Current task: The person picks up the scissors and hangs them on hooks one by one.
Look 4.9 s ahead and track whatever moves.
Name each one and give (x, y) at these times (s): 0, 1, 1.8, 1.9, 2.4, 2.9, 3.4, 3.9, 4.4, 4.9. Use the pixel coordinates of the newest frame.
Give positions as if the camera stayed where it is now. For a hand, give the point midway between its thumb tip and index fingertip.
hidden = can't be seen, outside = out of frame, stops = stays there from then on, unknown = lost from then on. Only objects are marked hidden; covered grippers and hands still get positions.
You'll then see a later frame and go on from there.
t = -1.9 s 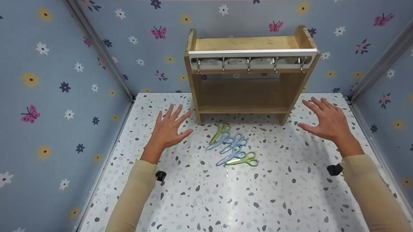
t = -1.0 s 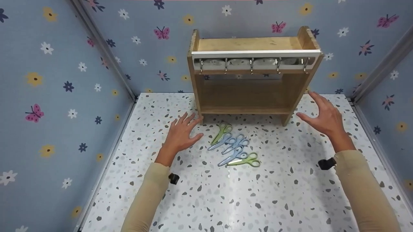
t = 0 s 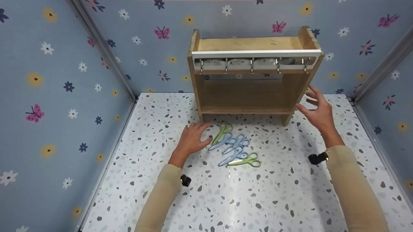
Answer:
left hand: (207, 128) (212, 137) stops

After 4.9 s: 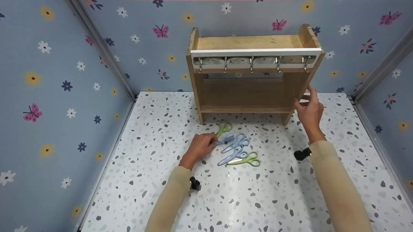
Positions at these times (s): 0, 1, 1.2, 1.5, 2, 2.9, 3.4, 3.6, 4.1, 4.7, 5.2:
light blue scissors: (224, 140) (225, 129) (225, 125) (223, 120) (219, 111) (211, 101) (208, 95) (206, 93) (204, 87) (201, 82) (202, 82)
left hand: (212, 140) (212, 129) (212, 126) (210, 122) (207, 114) (200, 106) (197, 100) (196, 98) (194, 94) stops

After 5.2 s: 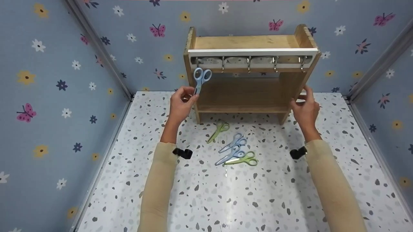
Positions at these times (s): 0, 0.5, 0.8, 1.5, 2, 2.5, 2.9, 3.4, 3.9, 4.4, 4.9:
left hand: (192, 90) (192, 92) (193, 92) (193, 96) (192, 98) (191, 98) (191, 98) (190, 99) (190, 103) (191, 107) (194, 110)

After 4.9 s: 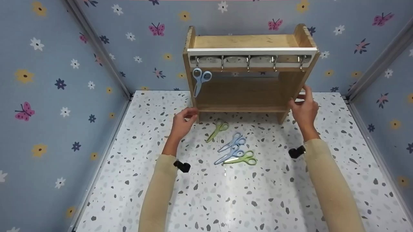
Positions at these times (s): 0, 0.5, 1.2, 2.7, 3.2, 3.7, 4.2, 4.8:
left hand: (193, 110) (199, 112) (205, 116) (209, 124) (210, 125) (210, 130) (208, 133) (208, 133)

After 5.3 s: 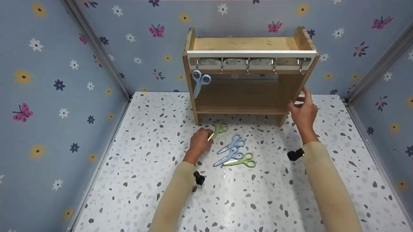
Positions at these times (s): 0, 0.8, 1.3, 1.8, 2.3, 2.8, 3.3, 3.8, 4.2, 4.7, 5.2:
green scissors: (216, 132) (219, 133) (220, 133) (220, 133) (221, 133) (222, 131) (222, 129) (222, 127) (223, 126) (225, 123) (224, 118)
left hand: (208, 134) (209, 135) (209, 135) (209, 136) (210, 135) (211, 134) (210, 132) (210, 130) (212, 128) (212, 126) (212, 122)

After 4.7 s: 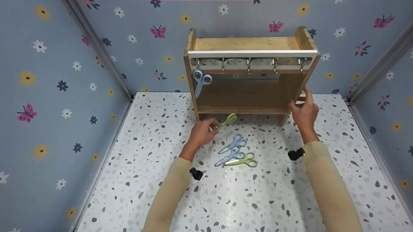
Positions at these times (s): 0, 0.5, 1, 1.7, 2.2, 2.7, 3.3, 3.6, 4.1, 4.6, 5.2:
green scissors: (226, 123) (225, 118) (225, 113) (225, 105) (224, 100) (224, 97) (223, 92) (223, 90) (223, 87) stops
left hand: (214, 126) (213, 121) (213, 117) (212, 110) (212, 106) (212, 102) (212, 98) (212, 98) (213, 95) stops

